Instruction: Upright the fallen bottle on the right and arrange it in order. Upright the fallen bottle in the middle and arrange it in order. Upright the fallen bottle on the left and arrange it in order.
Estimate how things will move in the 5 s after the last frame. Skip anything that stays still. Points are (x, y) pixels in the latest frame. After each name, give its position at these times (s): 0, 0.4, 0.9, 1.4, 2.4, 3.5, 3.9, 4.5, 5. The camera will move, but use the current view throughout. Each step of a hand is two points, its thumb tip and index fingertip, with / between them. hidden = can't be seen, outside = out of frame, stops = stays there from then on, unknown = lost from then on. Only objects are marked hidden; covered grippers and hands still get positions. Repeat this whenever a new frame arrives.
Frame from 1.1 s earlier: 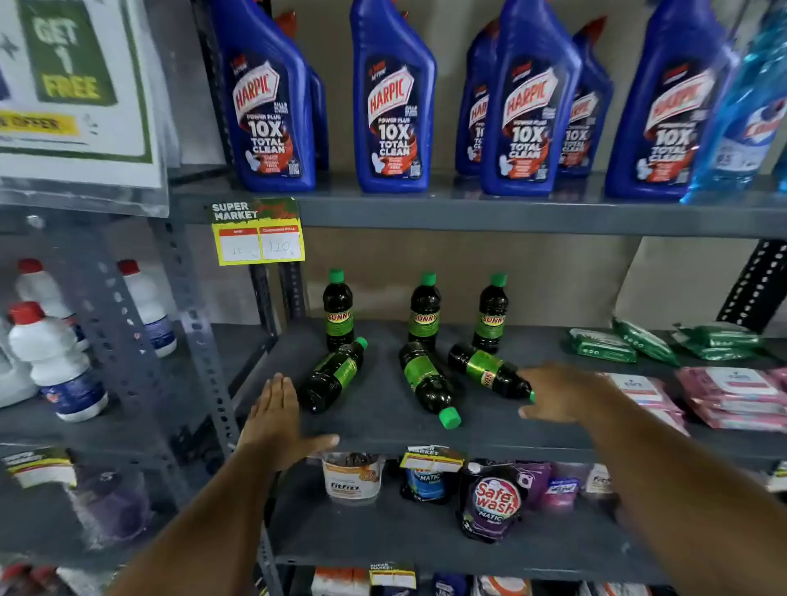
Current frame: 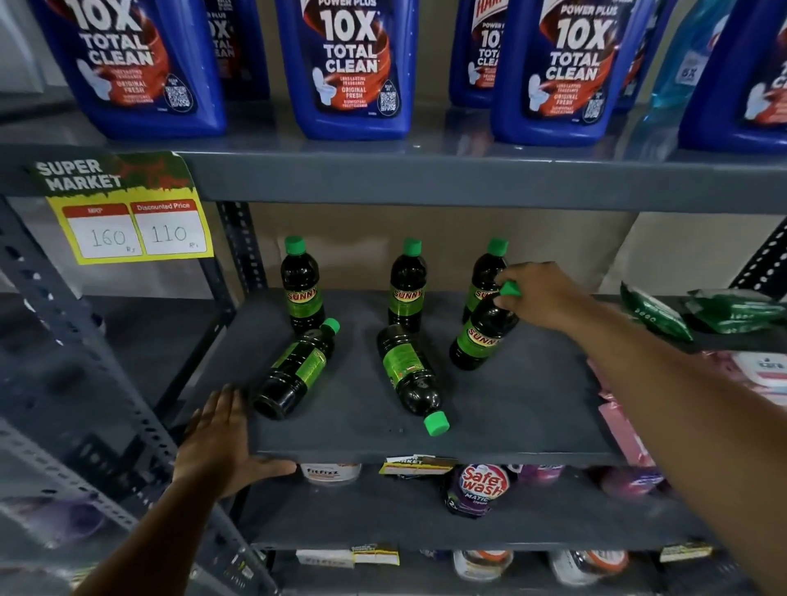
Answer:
dark Sunny bottle with green cap: (483, 329) (475, 330) (497, 335) stops
dark Sunny bottle with green cap: (409, 375) (409, 375) (409, 375) (409, 375) (424, 350) (411, 343) stops
dark Sunny bottle with green cap: (296, 370) (296, 370) (296, 370) (296, 370) (296, 370) (294, 372) (299, 344) (292, 341) (292, 345)
left hand: (300, 460)/(235, 382) (299, 458)/(236, 382) (299, 458)/(234, 382) (297, 459)/(235, 382) (297, 458)/(236, 381) (268, 445)/(234, 380) (288, 456)/(233, 381) stops
right hand: (496, 297)/(496, 277) (465, 323)/(478, 274) (498, 340)/(504, 273) (478, 331)/(497, 283) (400, 361)/(434, 295) (274, 347)/(310, 353) (276, 349)/(311, 324) (276, 383)/(302, 322) (265, 390)/(307, 339)

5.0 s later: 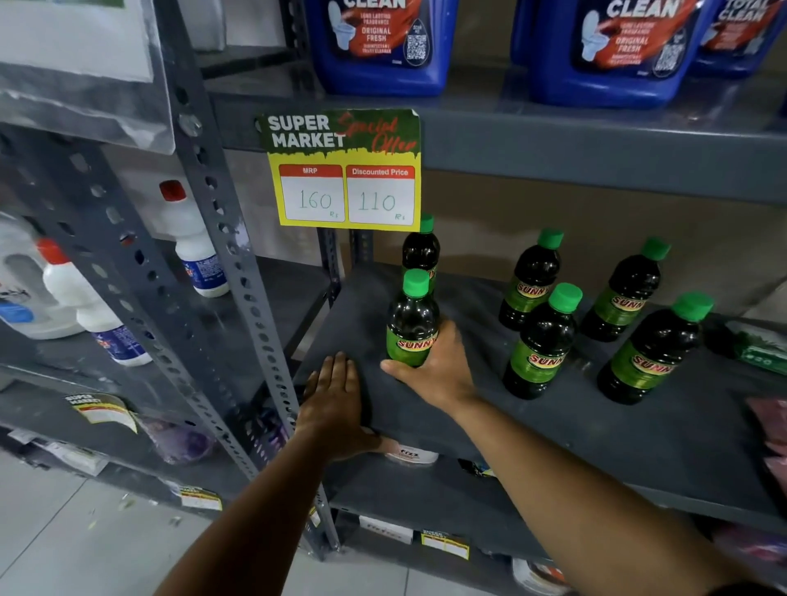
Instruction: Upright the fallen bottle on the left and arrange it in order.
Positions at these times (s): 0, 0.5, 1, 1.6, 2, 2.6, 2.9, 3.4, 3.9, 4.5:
dark Sunny bottle with green cap: (652, 351) (652, 351) (652, 351) (652, 351) (652, 351) (652, 351) (650, 351) (672, 405) (682, 412) (684, 416)
dark Sunny bottle with green cap: (541, 345) (541, 345) (541, 345) (541, 344) (542, 380) (539, 392) (539, 392) (539, 392) (539, 392) (530, 385)
dark Sunny bottle with green cap: (412, 327) (405, 346) (388, 371) stops
right hand: (385, 368)/(425, 322) (387, 392)/(411, 352) (443, 401)/(491, 357) (510, 389)/(543, 348) (516, 425)/(538, 382) (622, 389)/(689, 373) (618, 378)/(651, 356) (640, 439)/(672, 406) (641, 453)/(707, 411) (497, 435)/(537, 383)

